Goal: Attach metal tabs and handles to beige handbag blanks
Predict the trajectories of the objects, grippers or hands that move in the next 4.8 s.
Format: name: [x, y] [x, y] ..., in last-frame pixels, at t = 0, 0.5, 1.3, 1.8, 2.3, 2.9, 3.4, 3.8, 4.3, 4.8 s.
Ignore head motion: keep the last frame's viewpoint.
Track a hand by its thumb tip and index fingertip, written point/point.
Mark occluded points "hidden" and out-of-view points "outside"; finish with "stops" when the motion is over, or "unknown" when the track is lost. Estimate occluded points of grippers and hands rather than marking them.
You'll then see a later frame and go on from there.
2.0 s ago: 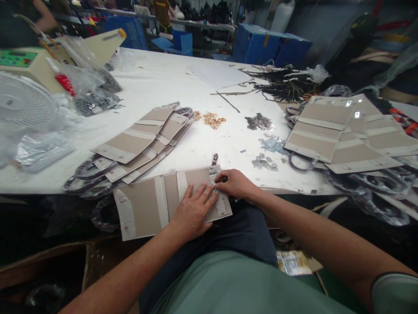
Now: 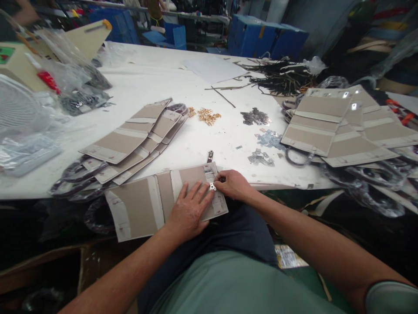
beige and burgundy handbag blank: [166, 201] [167, 200] [167, 201] [166, 203] [165, 204] [166, 205] [160, 208] [161, 214] [181, 250] [209, 211]
metal hand tool: [221, 179] [222, 181] [220, 176] [206, 180] [193, 176] [206, 185] [248, 223] [252, 197] [252, 186] [257, 200]
left hand: [209, 219]/[215, 191] [209, 220]/[215, 193] [208, 221]/[214, 194] [207, 221]/[213, 193] [206, 224]/[213, 195] [207, 224]/[213, 195] [201, 214]/[211, 191] [131, 219]/[151, 189] [147, 235]/[158, 195] [171, 174]/[184, 167]
right hand: [217, 183]/[216, 186] [217, 185]/[213, 184] [234, 142]/[234, 157] [193, 159]/[204, 174] [172, 177]/[194, 186] [197, 164]/[209, 180] [243, 196]/[247, 217] [235, 199]/[231, 177] [221, 185]/[224, 165] [248, 156]/[248, 178]

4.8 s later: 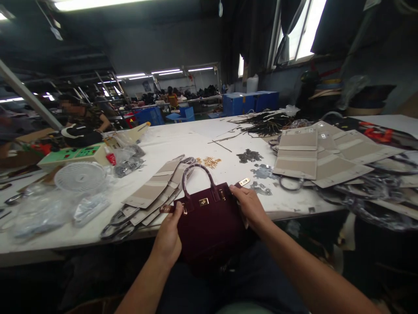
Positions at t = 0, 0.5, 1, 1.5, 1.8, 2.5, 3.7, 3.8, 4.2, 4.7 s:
beige and burgundy handbag blank: [210, 229] [214, 226] [212, 223] [212, 222] [212, 220] [213, 219] [211, 220] [210, 220] [198, 212] [179, 241]
metal hand tool: [244, 218] [250, 219] [238, 203] [226, 188] [208, 182] [203, 192] [213, 174] [219, 192] hidden hidden
left hand: [185, 203]/[193, 200] [198, 201]/[203, 202] [201, 203]/[195, 204] [201, 203]/[196, 206] [201, 203]/[197, 205] [200, 203]/[197, 204] [199, 201]/[195, 203] [197, 200]/[194, 203] [202, 219]/[192, 204] [120, 228]/[70, 197]
right hand: [231, 186]/[236, 202] [229, 193]/[232, 204] [223, 196]/[230, 204] [216, 169]/[222, 177] [201, 161]/[205, 168] [191, 175]/[195, 180] [205, 157]/[211, 166] [204, 179]/[211, 187] [194, 233]/[197, 203] [196, 197]/[195, 184]

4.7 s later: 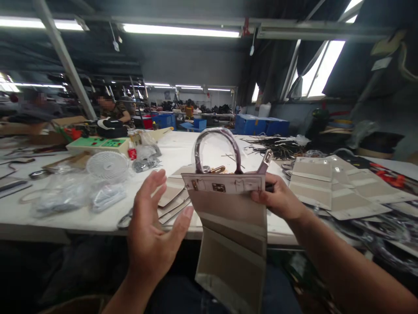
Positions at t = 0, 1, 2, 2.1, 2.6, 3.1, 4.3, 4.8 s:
beige and burgundy handbag blank: [230, 231] [260, 236] [263, 231] [262, 229] [257, 230] [265, 232] [223, 223] [224, 222]
metal hand tool: hidden hidden [226, 214] [223, 216] [217, 221] [226, 221] hidden hidden
left hand: [191, 207]/[162, 174] [226, 236]/[227, 235] [226, 230]/[225, 234] [227, 230]/[225, 234] [226, 231]/[224, 236] [227, 232]/[226, 234] [227, 236]/[221, 221] [227, 233]/[221, 220]
right hand: [249, 194]/[242, 185] [226, 213]/[226, 212] [228, 198]/[232, 210] [218, 200]/[225, 212] [205, 208]/[216, 216] [223, 201]/[229, 215] unknown

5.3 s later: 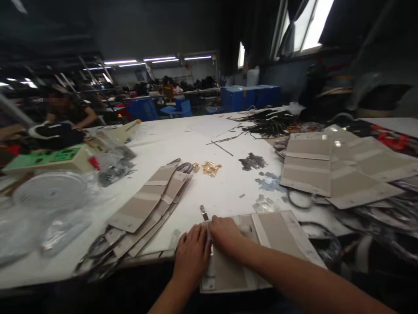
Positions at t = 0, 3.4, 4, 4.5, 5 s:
beige and burgundy handbag blank: [258, 244] [233, 264] [255, 261] [251, 262] [251, 261]
metal hand tool: hidden hidden [215, 223] [201, 218] [193, 218]
left hand: [207, 241]/[208, 227] [209, 240]/[209, 235] [210, 228]/[209, 229] [209, 229]/[208, 229] unknown

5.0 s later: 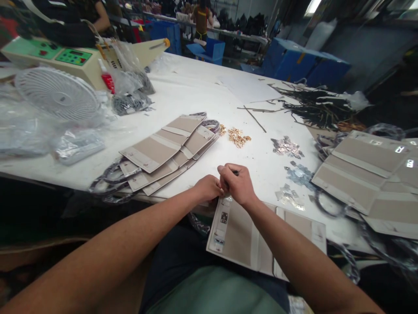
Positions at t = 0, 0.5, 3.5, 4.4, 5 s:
beige and burgundy handbag blank: [266, 240] [269, 238] [343, 175] stops
beige handbag blank: [163, 141] [163, 141] [163, 141] [159, 130] [181, 126]
metal hand tool: [229, 181] [232, 181] [242, 204] [245, 190] [250, 200]
right hand: [221, 166]/[228, 185] [221, 174]/[229, 189] [231, 179]/[234, 184] [231, 171]/[236, 177] [255, 159]/[236, 163]

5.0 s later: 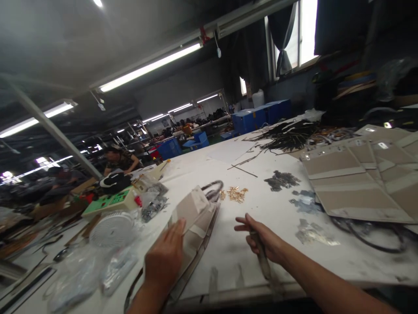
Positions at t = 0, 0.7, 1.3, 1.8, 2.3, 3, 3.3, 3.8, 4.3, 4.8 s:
beige handbag blank: [183, 222] outside outside outside outside outside outside [234, 312] [239, 295] [242, 310]
metal hand tool: [263, 257] hidden hidden outside outside [315, 299] [310, 285] [303, 264] [301, 258] [283, 252]
left hand: [181, 233]/[185, 219] [231, 279]/[232, 273] outside/[264, 308] [252, 276]/[249, 260] [251, 264]/[249, 253] [247, 278]/[245, 264] [243, 268]/[244, 259] [247, 278]/[250, 262] [247, 276]/[250, 258] [248, 275]/[250, 260]
right hand: [244, 215]/[237, 224] outside unknown

